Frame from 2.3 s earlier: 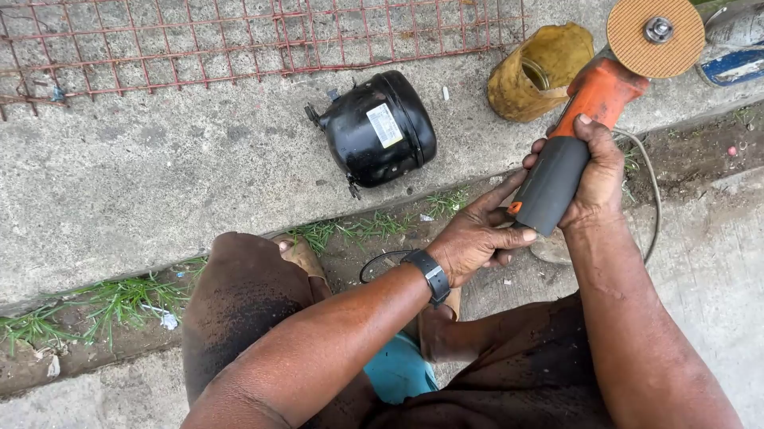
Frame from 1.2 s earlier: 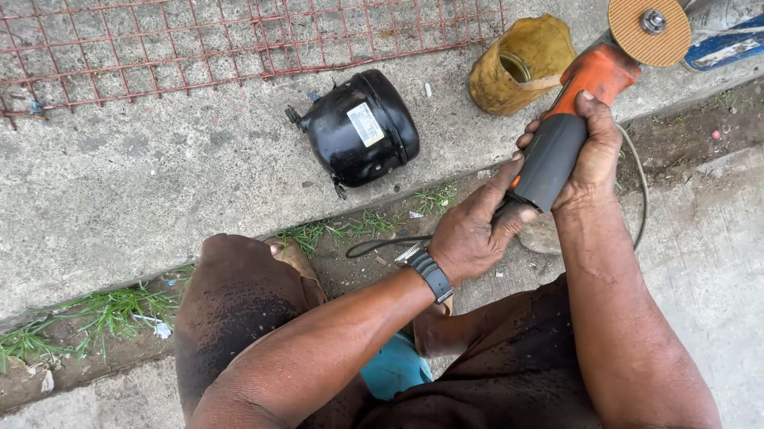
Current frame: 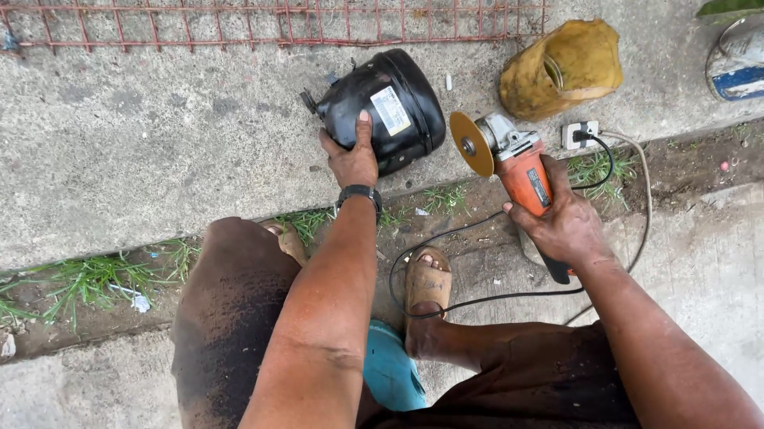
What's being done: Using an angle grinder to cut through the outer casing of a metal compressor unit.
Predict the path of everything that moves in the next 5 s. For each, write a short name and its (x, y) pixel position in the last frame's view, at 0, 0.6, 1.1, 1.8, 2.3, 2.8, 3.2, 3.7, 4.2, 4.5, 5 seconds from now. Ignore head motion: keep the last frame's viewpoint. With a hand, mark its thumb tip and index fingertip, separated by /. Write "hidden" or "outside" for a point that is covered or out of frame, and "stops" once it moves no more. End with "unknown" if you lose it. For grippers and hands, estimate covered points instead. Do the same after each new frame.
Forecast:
orange angle grinder: (524, 181) (527, 192) (530, 192) (535, 192) (536, 192) (536, 190) (538, 189) stops
black metal compressor: (383, 113) (407, 116) (413, 119) stops
left hand: (362, 113)/(321, 130) (387, 114)/(346, 129) (393, 121)/(352, 133) (395, 125)/(354, 137) stops
right hand: (511, 206)/(541, 163) (509, 212)/(544, 173) (513, 215)/(548, 174) (519, 215)/(553, 174) (522, 217)/(553, 174) (519, 214)/(552, 172) (522, 212)/(555, 171) stops

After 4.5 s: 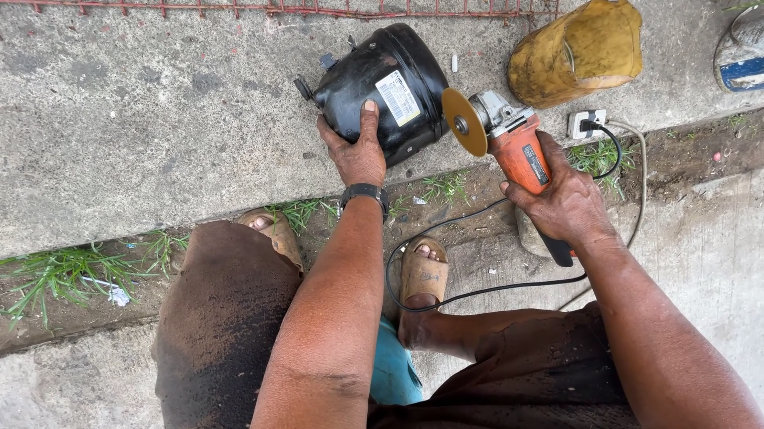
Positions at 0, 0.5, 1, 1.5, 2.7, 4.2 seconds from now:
right hand: (505, 188)/(535, 140) (505, 187)/(536, 138) (506, 183)/(539, 134) (508, 182)/(539, 131) (510, 185)/(541, 133) (501, 173)/(532, 131)

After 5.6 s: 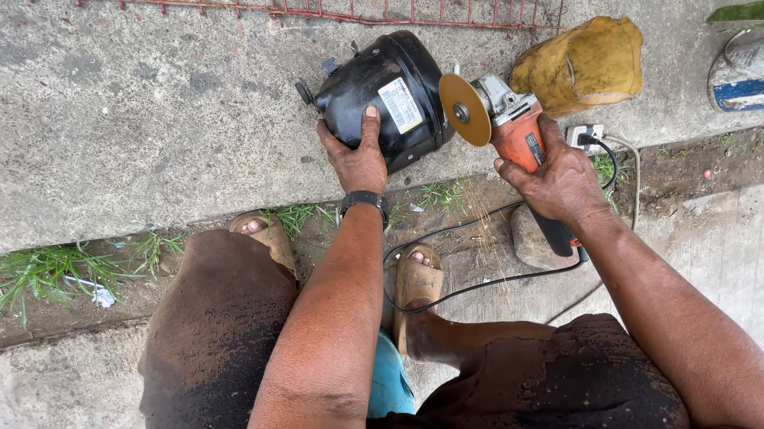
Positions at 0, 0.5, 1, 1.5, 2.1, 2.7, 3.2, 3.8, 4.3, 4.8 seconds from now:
orange angle grinder: (519, 148) (522, 153) (524, 159) (520, 164) (520, 168) (532, 165) (489, 215) (467, 229) (469, 218) (473, 215)
left hand: (367, 108)/(317, 121) (368, 110)/(318, 122) (366, 108)/(317, 120) (363, 108)/(315, 120) (364, 106)/(315, 120) (367, 96)/(318, 111) (365, 93)/(328, 81) (368, 93)/(312, 74) stops
right hand: (502, 165)/(533, 123) (503, 170)/(535, 130) (505, 177)/(538, 136) (499, 181)/(533, 138) (499, 185)/(533, 143) (508, 183)/(542, 143) (472, 224)/(491, 208) (446, 240)/(471, 226) (451, 227)/(474, 209) (454, 226)/(476, 208)

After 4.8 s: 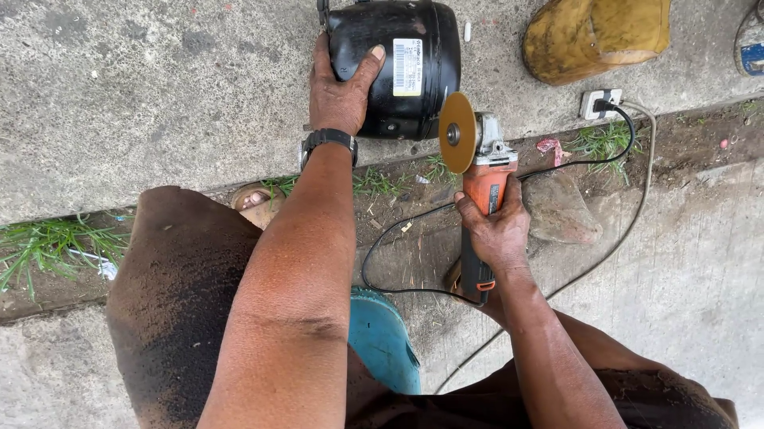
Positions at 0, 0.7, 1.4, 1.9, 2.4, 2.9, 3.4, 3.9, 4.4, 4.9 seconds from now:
orange angle grinder: (485, 189) (485, 184) (487, 183) (490, 177) (494, 173) (493, 183) (497, 176) (497, 173) (496, 179) (494, 184)
right hand: (464, 200)/(489, 182) (465, 194)/(495, 174) (467, 193)/(495, 174) (469, 187)/(495, 171) (473, 182)/(497, 170) (471, 192)/(499, 179) (475, 187)/(504, 172) (476, 184)/(502, 170) (474, 189)/(501, 175) (474, 195)/(500, 181)

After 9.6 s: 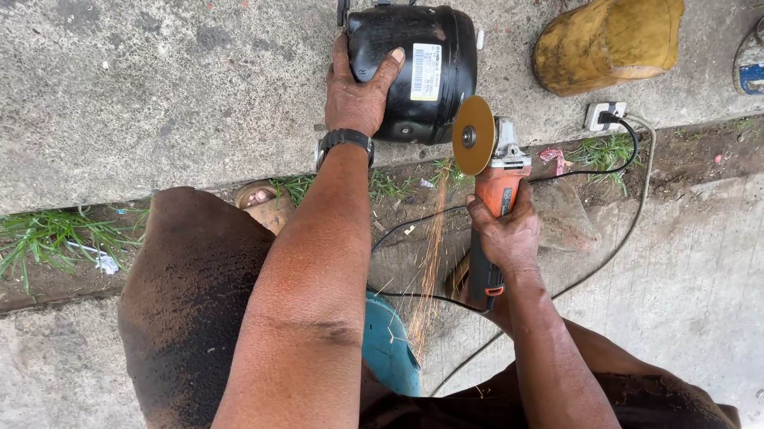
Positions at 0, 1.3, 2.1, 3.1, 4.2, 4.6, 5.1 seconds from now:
orange angle grinder: (497, 192) (496, 193) (490, 203) (492, 192) (487, 204) (488, 198) (489, 196)
right hand: (477, 202)/(510, 183) (477, 205)/(507, 185) (471, 211)/(494, 200) (473, 203)/(500, 187) (469, 211)/(493, 200) (470, 208)/(493, 195) (470, 206)/(494, 194)

